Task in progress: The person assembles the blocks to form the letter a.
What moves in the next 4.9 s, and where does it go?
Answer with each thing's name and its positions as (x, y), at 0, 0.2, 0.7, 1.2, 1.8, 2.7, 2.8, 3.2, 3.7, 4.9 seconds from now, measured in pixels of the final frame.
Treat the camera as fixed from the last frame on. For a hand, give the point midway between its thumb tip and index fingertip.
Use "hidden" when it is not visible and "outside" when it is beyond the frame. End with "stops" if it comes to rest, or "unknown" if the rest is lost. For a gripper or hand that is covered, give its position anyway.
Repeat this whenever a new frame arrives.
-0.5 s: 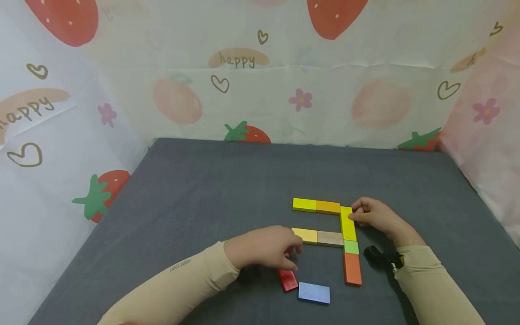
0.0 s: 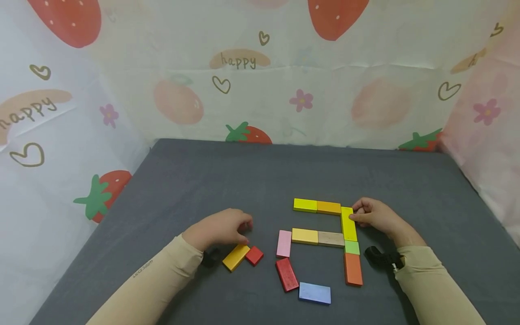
golden yellow rectangular block: (236, 257) (236, 256) (238, 257) (239, 258) (242, 259) (271, 239) (273, 239) (267, 240) (264, 241) hidden
small red square block: (254, 255) (254, 255) (257, 259) (258, 261) (260, 264) (260, 264) (260, 264) (260, 264) (260, 264) (296, 268)
left hand: (248, 232) (243, 237) (245, 247) (246, 247) (245, 249) (267, 236) (270, 237) (264, 236) (264, 239) (288, 258)

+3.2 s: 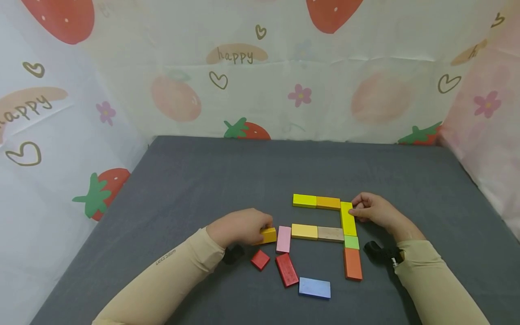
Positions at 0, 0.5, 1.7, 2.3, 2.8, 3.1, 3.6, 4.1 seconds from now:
small red square block: (260, 260) (260, 260) (296, 263) (336, 270) (342, 282) (343, 285) (346, 287) (347, 287)
left hand: (263, 232) (263, 235) (287, 254) (326, 257) (331, 267) (331, 270) (333, 270) (314, 276)

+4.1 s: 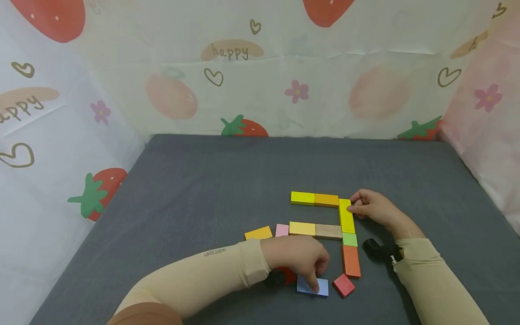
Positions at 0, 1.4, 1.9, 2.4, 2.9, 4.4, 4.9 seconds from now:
golden yellow rectangular block: (258, 234) (258, 234) (258, 234) (258, 234) (258, 234) (258, 228) (267, 221)
left hand: (311, 274) (279, 257) (281, 258) (275, 232) (276, 233) (254, 226) (266, 217)

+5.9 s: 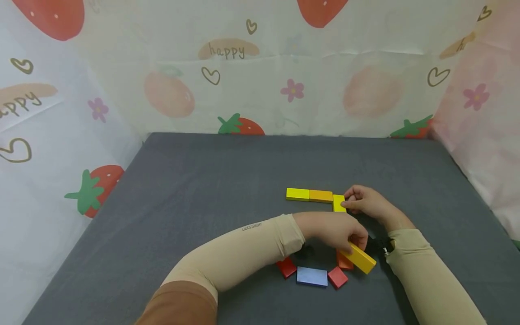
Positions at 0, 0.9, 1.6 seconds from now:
golden yellow rectangular block: (359, 257) (373, 286) (368, 286)
left hand: (345, 246) (360, 271) (356, 271)

